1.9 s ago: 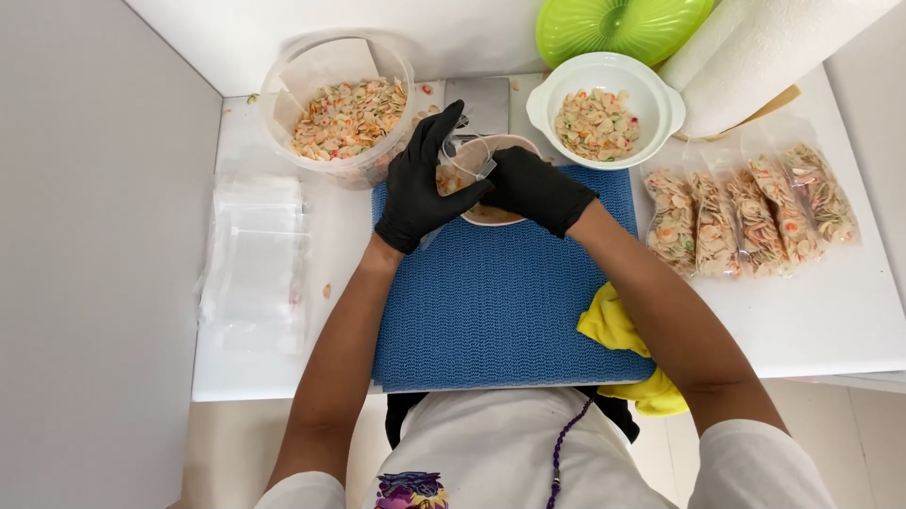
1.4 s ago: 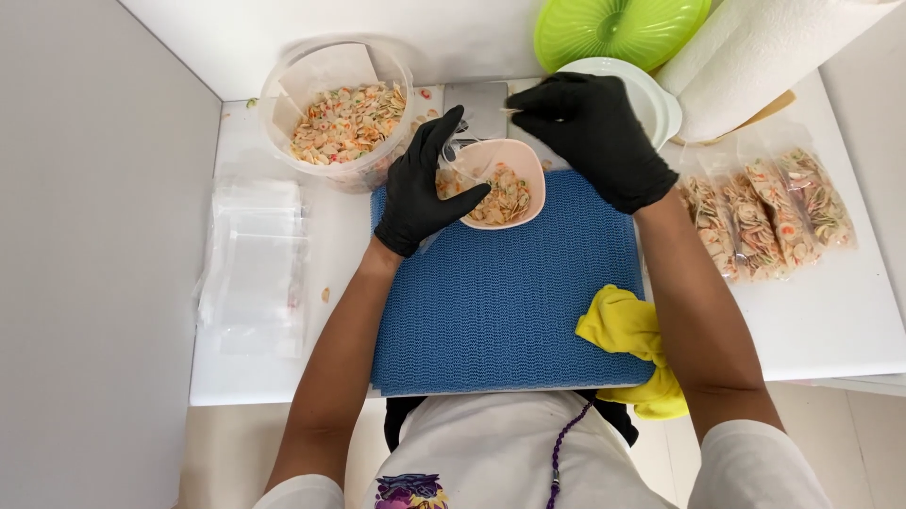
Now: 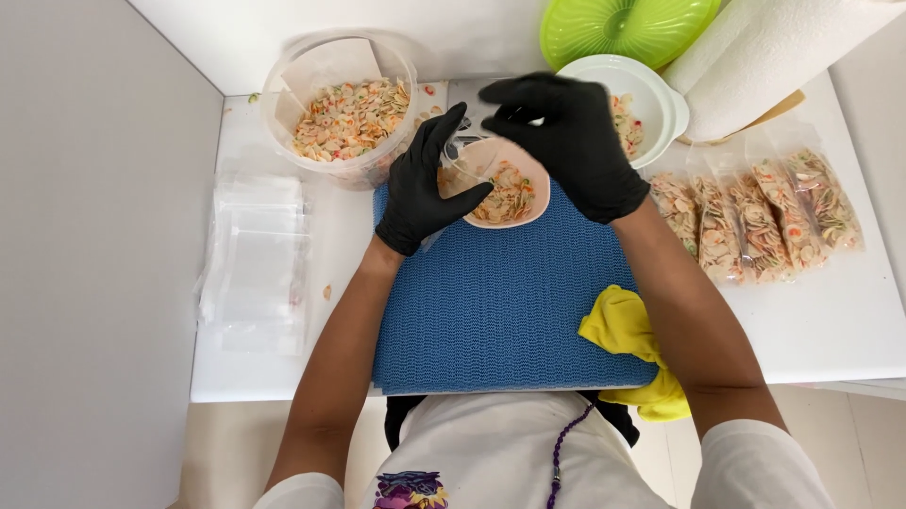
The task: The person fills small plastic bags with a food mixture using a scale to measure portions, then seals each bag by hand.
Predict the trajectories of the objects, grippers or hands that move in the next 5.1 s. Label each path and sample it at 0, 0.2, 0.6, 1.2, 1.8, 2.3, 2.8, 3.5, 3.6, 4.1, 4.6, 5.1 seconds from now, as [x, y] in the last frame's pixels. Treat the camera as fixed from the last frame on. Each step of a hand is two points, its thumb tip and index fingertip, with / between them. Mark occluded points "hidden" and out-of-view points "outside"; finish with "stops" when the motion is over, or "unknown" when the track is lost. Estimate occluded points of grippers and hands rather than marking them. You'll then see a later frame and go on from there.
clear plastic bag with dried food mix: [454, 175] [455, 176] [402, 159] [454, 180] stops
left hand: [490, 181]/[459, 111] [487, 180]/[455, 109] [434, 170]/[402, 105] [490, 179]/[459, 111] stops
right hand: [480, 127]/[480, 94] [507, 109]/[502, 92] [501, 215]/[490, 187] [503, 121]/[511, 109] [487, 210]/[485, 186] [492, 177]/[511, 161] [482, 132]/[474, 113] [491, 182]/[498, 174] [497, 174]/[508, 164] [488, 126]/[483, 108] [483, 192]/[497, 179] [515, 124]/[512, 116]

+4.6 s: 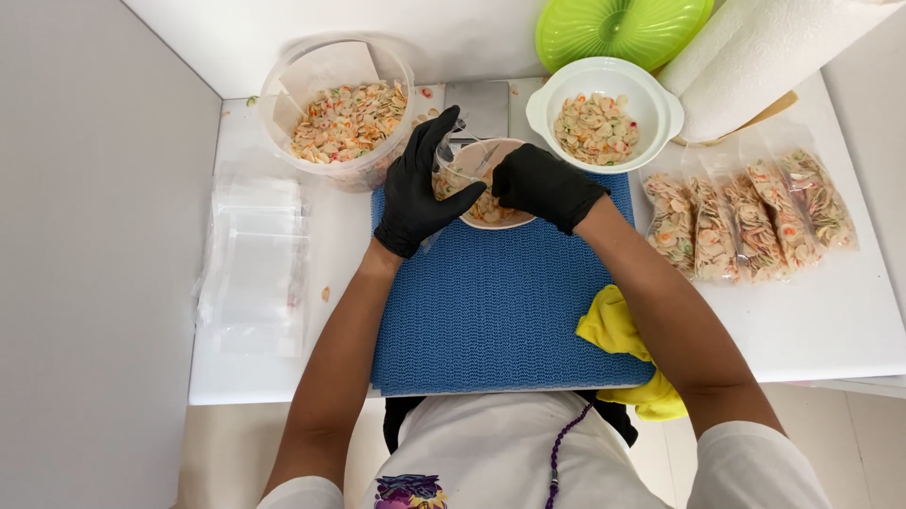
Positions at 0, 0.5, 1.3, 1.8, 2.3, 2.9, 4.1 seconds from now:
left hand: [485, 181]/[453, 113] [483, 181]/[453, 116] [488, 180]/[446, 109] [486, 179]/[452, 111] [480, 178]/[436, 109] [493, 191]/[451, 109] [497, 175]/[459, 94]
right hand: [481, 193]/[495, 180] [512, 124]/[509, 117] [480, 210]/[479, 194] [510, 134]/[514, 128] [515, 168]/[507, 163] [486, 175]/[502, 165] [500, 188]/[498, 187]

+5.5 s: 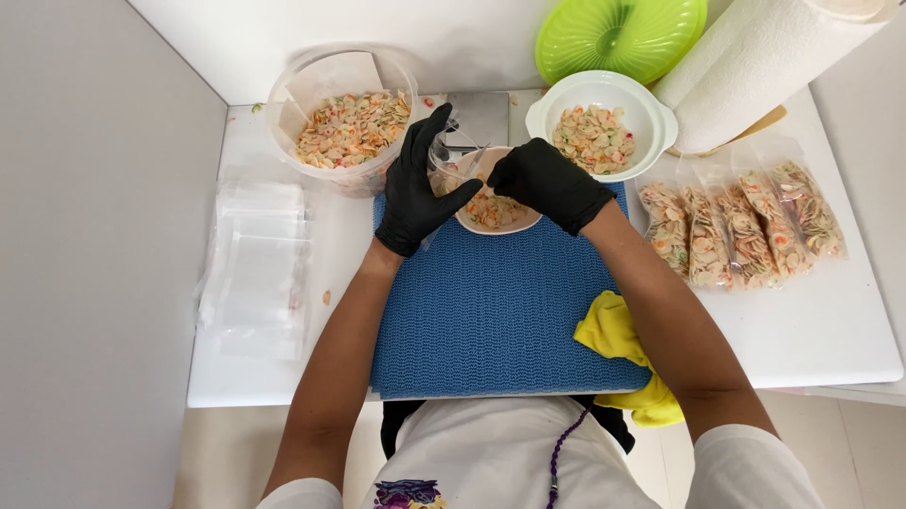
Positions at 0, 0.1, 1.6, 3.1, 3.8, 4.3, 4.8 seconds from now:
clear plastic bag with dried food mix: [449, 175] [449, 176] [405, 180] [433, 179] [459, 188] [456, 175] [471, 176]
left hand: [483, 180]/[446, 112] [483, 179]/[446, 113] [356, 147]/[397, 171] [468, 177]/[423, 107] [469, 241]/[458, 161] [459, 212]/[453, 154] [456, 213]/[455, 164]
right hand: [487, 185]/[504, 181] [487, 184]/[504, 178] [506, 102]/[505, 88] [491, 163]/[499, 153] [498, 163]/[480, 158] [473, 173]/[483, 169] [497, 132]/[501, 121]

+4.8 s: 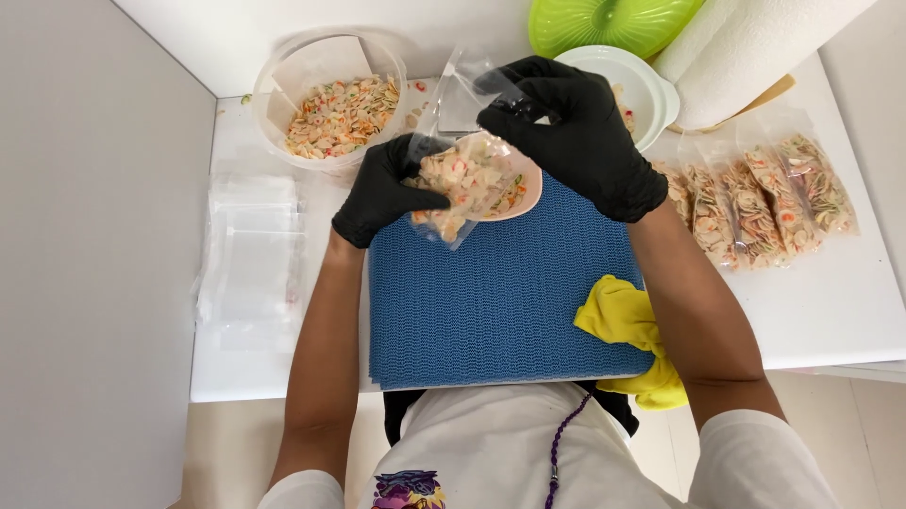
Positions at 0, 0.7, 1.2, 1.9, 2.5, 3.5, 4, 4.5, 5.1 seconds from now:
clear plastic bag with dried food mix: [460, 163] [480, 115] [463, 127] [475, 145] [437, 151] [446, 147] stops
left hand: [448, 201]/[445, 151] [420, 166]/[372, 95] [467, 167]/[412, 88] [500, 195]/[441, 91] [456, 172]/[423, 87] [475, 155]/[436, 85] stops
right hand: [482, 115]/[486, 103] [532, 58]/[519, 53] [579, 72]/[545, 46] [531, 114]/[481, 98] [497, 191]/[481, 170] [492, 173]/[486, 166] [468, 104]/[466, 91] [477, 197]/[470, 184] [495, 152]/[492, 142]

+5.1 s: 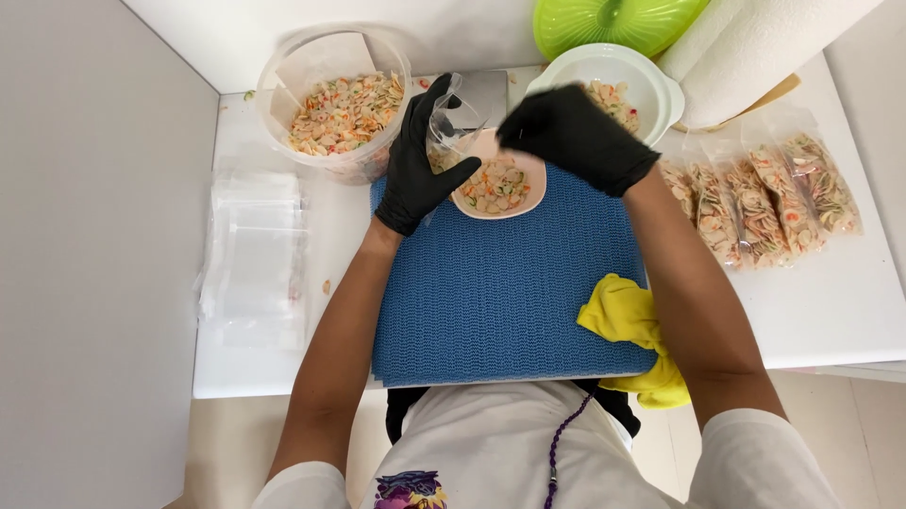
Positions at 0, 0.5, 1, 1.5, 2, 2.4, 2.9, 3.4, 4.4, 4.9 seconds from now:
right hand: [501, 151]/[497, 141] [517, 139]/[498, 131] [500, 178]/[488, 176] [501, 121]/[499, 108] [478, 111]/[462, 96] [485, 184]/[477, 175] [485, 171]/[483, 167] [508, 97]/[508, 89] [502, 129]/[494, 119] [506, 154]/[502, 135]

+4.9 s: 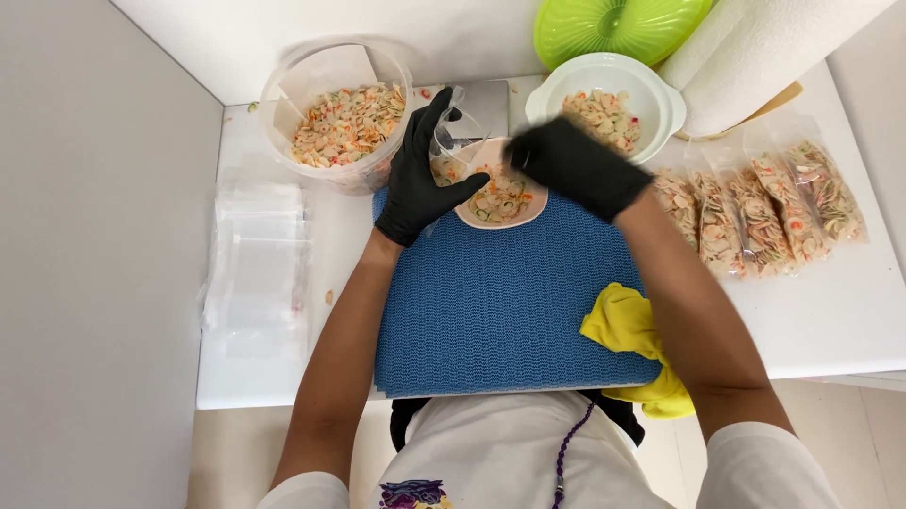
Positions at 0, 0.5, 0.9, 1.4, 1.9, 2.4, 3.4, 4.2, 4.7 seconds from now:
right hand: [507, 162]/[503, 143] [502, 183]/[497, 176] [492, 104]/[495, 87] [506, 104]/[494, 77] [484, 196]/[486, 191] [495, 207]/[485, 188] [490, 175]/[489, 179] [499, 149]/[502, 135] [501, 199]/[496, 174]

